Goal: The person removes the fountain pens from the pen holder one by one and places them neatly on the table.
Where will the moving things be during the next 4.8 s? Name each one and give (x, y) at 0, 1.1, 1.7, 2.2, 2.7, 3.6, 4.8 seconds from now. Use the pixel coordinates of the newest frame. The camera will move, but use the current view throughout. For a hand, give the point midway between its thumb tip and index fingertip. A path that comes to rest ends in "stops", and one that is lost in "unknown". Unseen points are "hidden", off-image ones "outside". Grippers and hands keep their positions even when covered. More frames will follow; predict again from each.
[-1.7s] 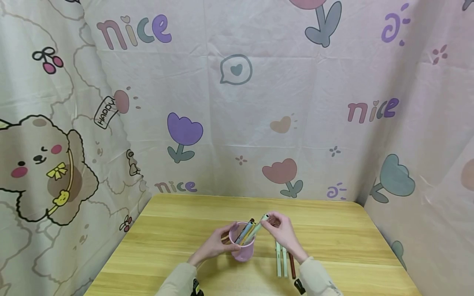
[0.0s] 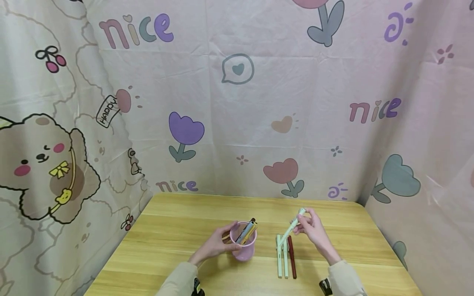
pale green fountain pen: (292, 227) (302, 245) (301, 249) (301, 252) (301, 254) stops
right hand: (294, 216) (297, 233) (296, 243) stops

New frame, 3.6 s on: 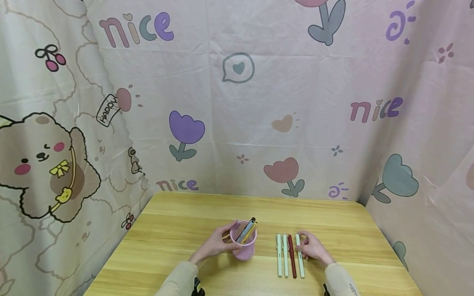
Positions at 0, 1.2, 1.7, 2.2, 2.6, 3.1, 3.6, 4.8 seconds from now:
right hand: (293, 244) (294, 245) (293, 245) (293, 245) (293, 239) (281, 231) (264, 229) (246, 226)

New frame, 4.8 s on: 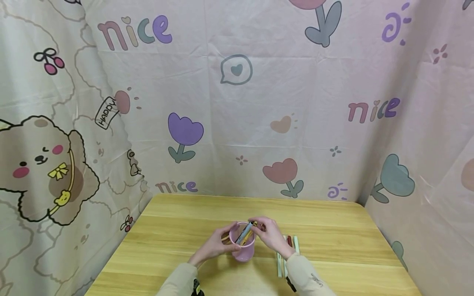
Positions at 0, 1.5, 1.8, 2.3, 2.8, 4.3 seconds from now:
light blue fountain pen: (244, 234) (250, 230) (254, 224) (274, 221) (280, 225) (308, 257)
right hand: (245, 227) (254, 224) (261, 218) (280, 207) (288, 211) (302, 234)

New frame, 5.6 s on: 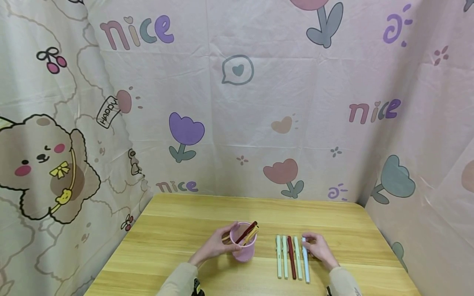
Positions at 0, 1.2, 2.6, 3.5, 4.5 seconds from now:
right hand: (299, 243) (301, 252) (300, 253) (301, 253) (300, 248)

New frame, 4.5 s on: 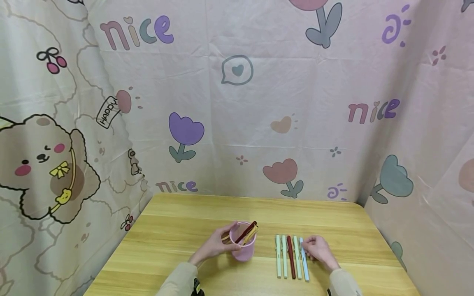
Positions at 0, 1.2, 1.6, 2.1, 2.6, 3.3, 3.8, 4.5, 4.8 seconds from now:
dark red fountain pen: (246, 233) (246, 233) (246, 233) (246, 232) (245, 232) (245, 232) (248, 227) (258, 215) (267, 215)
right hand: (300, 248) (269, 233) (255, 226) (246, 227) (246, 228) (247, 226) (252, 217) (264, 207) (275, 203)

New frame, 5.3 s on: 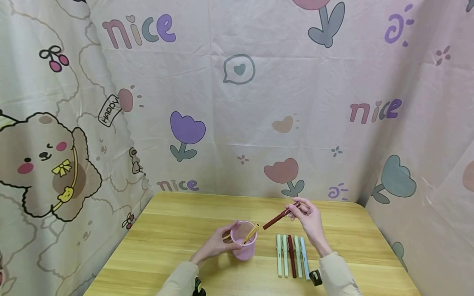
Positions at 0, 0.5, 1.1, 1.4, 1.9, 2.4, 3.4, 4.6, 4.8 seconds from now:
dark red fountain pen: (281, 215) (291, 216) (307, 232) (313, 241) (314, 251) (315, 258) (313, 259) stops
right hand: (288, 205) (298, 212) (308, 219) (310, 225) (309, 238) (308, 245) stops

